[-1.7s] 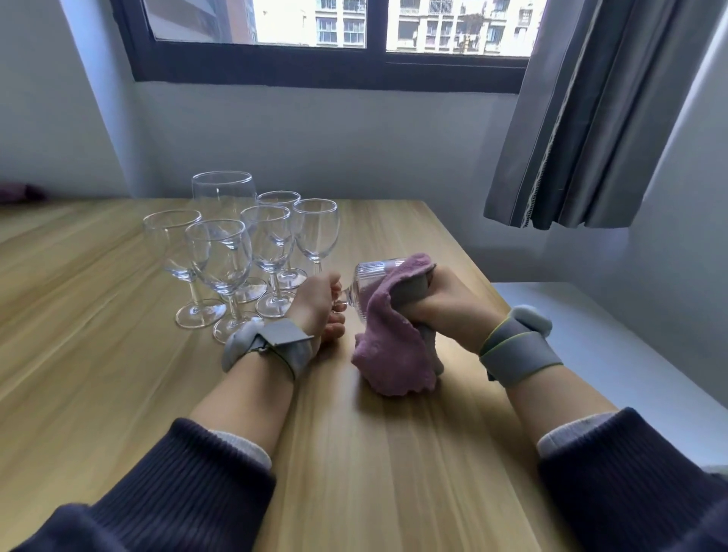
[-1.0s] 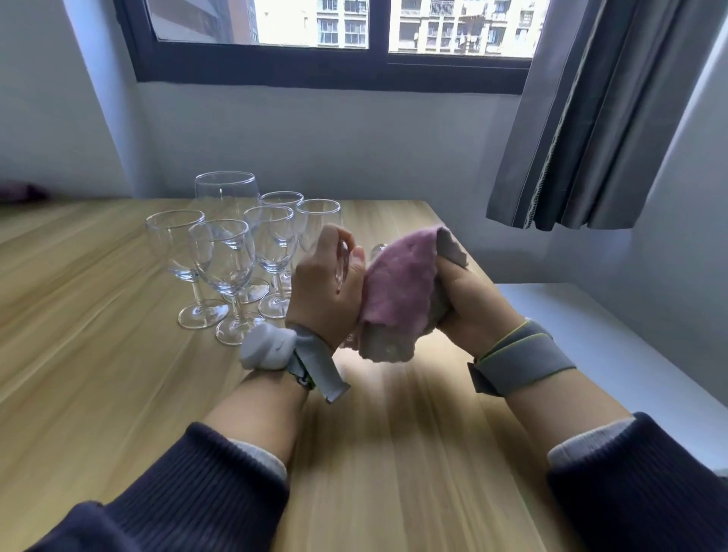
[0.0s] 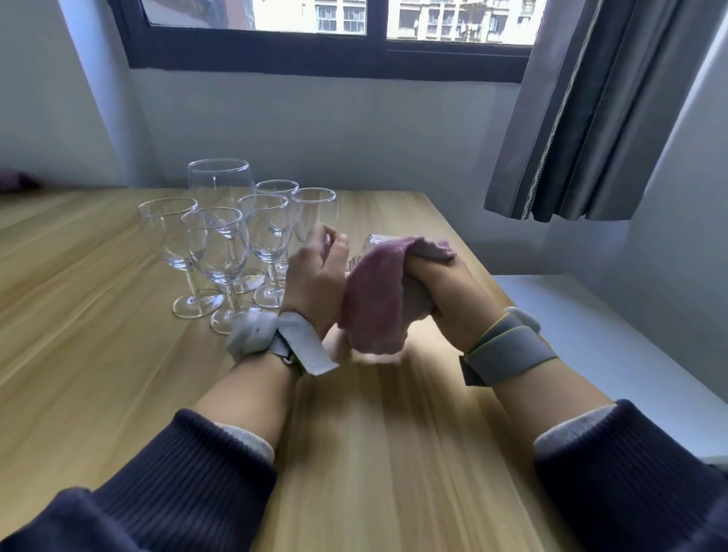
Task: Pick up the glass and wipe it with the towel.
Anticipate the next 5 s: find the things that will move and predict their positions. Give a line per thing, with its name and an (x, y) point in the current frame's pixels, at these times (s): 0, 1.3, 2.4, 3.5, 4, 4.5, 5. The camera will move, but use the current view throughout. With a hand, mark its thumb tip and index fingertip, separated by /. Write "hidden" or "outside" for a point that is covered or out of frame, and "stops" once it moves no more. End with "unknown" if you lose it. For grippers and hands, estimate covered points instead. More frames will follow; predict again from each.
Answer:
ribbed stemmed glass: (372, 247) hidden (368, 233) hidden (412, 228) (436, 211) (434, 211)
pink and grey towel: (384, 294) (401, 282) (413, 289) hidden hidden (410, 290) (404, 293)
left hand: (342, 235)/(342, 251) (353, 259)/(353, 262) (337, 265)/(340, 275) unknown
right hand: (392, 258)/(393, 254) (422, 242)/(416, 254) (413, 241)/(398, 234) unknown

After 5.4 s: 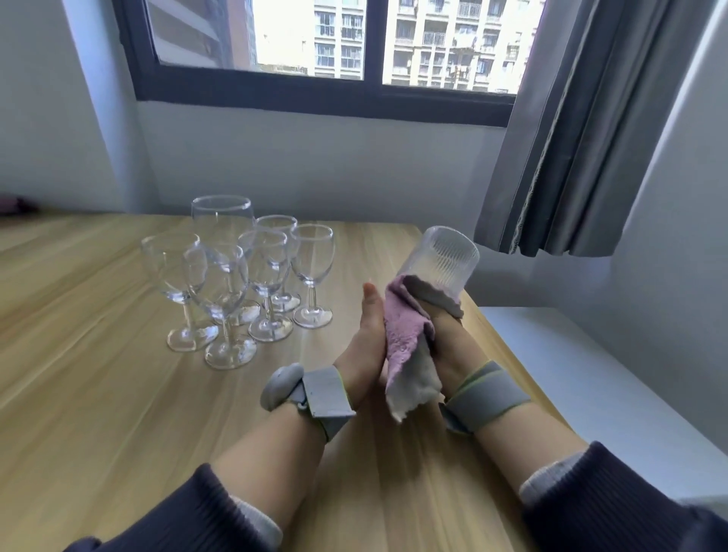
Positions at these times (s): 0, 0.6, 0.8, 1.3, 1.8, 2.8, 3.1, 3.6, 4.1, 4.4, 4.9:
ribbed stemmed glass: (439, 264) (388, 289) (382, 299) (370, 302) (355, 305) (387, 309) (393, 308) (388, 312) (395, 312) (391, 313) (397, 313)
pink and grey towel: (409, 339) (413, 333) (411, 329) (404, 322) (392, 328) (407, 371) (417, 378) (422, 374) (422, 370) (419, 370) (416, 366)
left hand: (373, 276)/(410, 302) (397, 264)/(361, 237) (400, 273)/(361, 259) (372, 268)/(347, 274) (349, 267)/(339, 279) (391, 275)/(355, 278) (407, 299)/(378, 261) (386, 267)/(368, 278) (400, 324)/(388, 274) (393, 288)/(370, 288) (409, 316)/(388, 273)
right hand: (407, 303)/(395, 302) (383, 324)/(398, 289) (393, 324)/(404, 312) (381, 323)/(402, 260) (410, 294)/(408, 270) (406, 320)/(406, 320) (405, 316)/(419, 327) (416, 326)/(422, 328) stops

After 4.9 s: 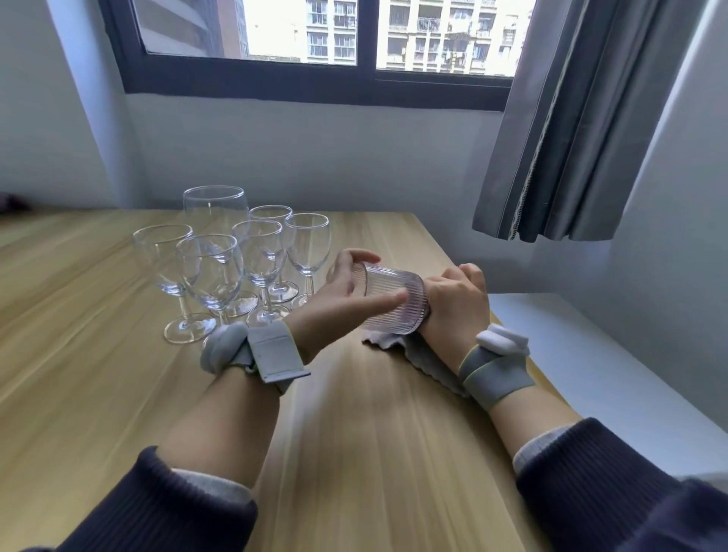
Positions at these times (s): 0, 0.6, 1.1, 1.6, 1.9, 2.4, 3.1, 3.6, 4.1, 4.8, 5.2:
ribbed stemmed glass: (396, 299) (397, 301) (394, 299) (387, 302) (373, 291) (367, 292) (345, 275) (379, 293) (397, 304) (391, 303) (405, 308)
pink and grey towel: (416, 353) (418, 354) (415, 352) (405, 353) (387, 335) (372, 339) (428, 275) (419, 297) (428, 336) (435, 326) (426, 339)
left hand: (407, 301)/(386, 259) (382, 330)/(391, 269) (402, 283)/(373, 261) (396, 305)/(379, 265) (378, 259)/(347, 251) (359, 244)/(342, 260) (318, 242)/(331, 263) (366, 253)/(368, 268) (398, 277)/(376, 267) (381, 263)/(369, 267) (394, 276)/(384, 270)
right hand: (417, 309)/(423, 316) (416, 307)/(421, 316) (416, 303)/(422, 310) (412, 306)/(412, 310) (384, 304)/(402, 260) (353, 307)/(385, 246) (455, 250)/(445, 252) (399, 266)/(405, 263) (418, 281)/(423, 285) (422, 274)/(417, 287) unknown

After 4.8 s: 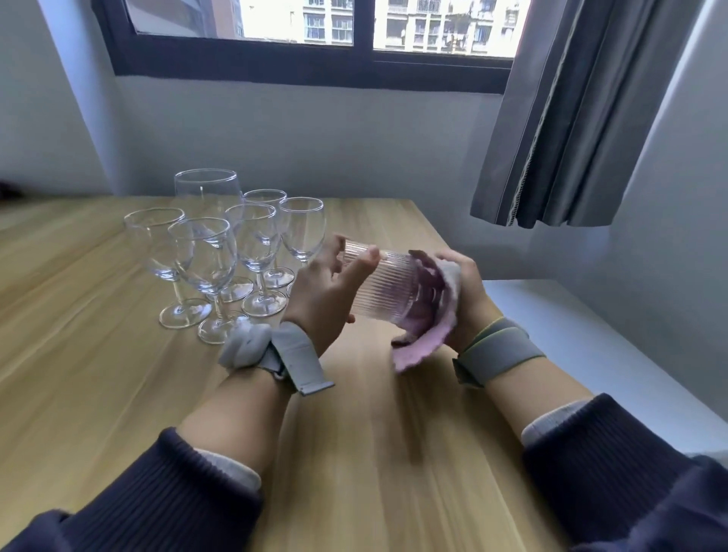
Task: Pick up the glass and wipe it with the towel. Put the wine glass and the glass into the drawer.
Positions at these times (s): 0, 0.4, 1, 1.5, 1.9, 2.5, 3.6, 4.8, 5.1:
ribbed stemmed glass: (384, 285) (398, 291) (370, 257) (343, 274) (328, 263) (303, 269) stops
pink and grey towel: (430, 310) (420, 322) (408, 338) (421, 330) (427, 326) (430, 326) (444, 289) (445, 302) (427, 311)
left hand: (375, 245)/(364, 251) (388, 259)/(378, 253) (381, 254)/(345, 176) (371, 264)/(321, 213) (345, 262)/(317, 205) (342, 299)/(368, 283) (413, 254)/(416, 270) (404, 266)/(394, 270) (386, 293)/(375, 272)

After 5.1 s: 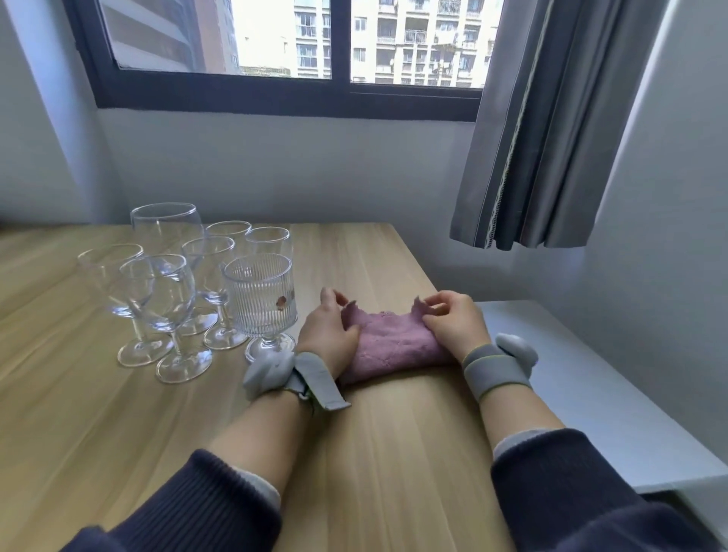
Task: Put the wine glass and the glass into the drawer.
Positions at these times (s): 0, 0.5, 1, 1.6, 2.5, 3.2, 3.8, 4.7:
pink and grey towel: (392, 341) (390, 341) (403, 354) stops
clear wine glass: (166, 311) (166, 311) (166, 311) (166, 311) (166, 311) (166, 311) (166, 311) (187, 315)
white drawer: (694, 509) (694, 509) (694, 509) (694, 509) hidden outside stops
left hand: (353, 323)/(343, 302) (374, 334)/(362, 310) (405, 364)/(395, 323) (569, 423)/(548, 408) unknown
right hand: (424, 317)/(420, 307) (405, 320)/(409, 300) (452, 359)/(454, 332) (628, 455)/(608, 426) unknown

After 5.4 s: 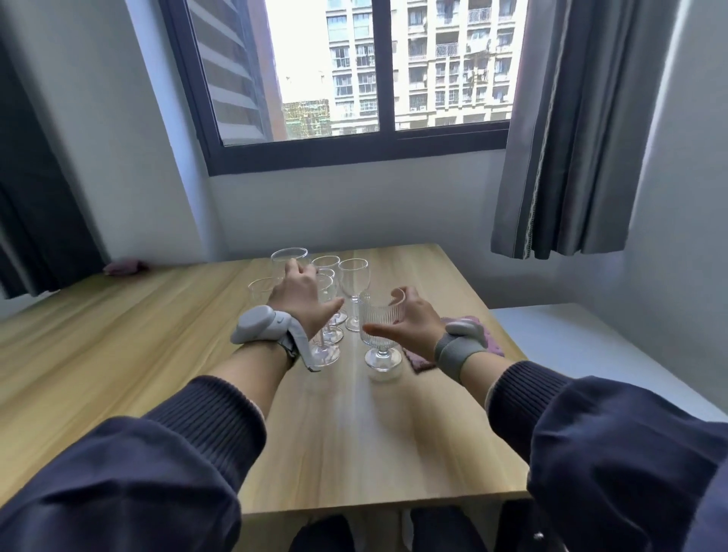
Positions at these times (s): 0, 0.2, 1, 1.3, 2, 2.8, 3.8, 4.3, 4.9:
ribbed stemmed glass: (382, 326) (407, 309) (694, 384) outside outside outside outside stops
clear wine glass: (322, 316) (347, 308) (640, 353) (711, 463) outside outside outside stops
left hand: (344, 296)/(315, 272) (370, 284)/(341, 262) (677, 347)/(633, 309) outside/(706, 413) outside outside outside (656, 441)/(655, 437) (411, 367)/(416, 359)
right hand: (362, 327)/(391, 293) (386, 314)/(416, 280) (664, 390)/(698, 350) outside outside outside outside (686, 433)/(661, 414) (455, 366)/(450, 345)

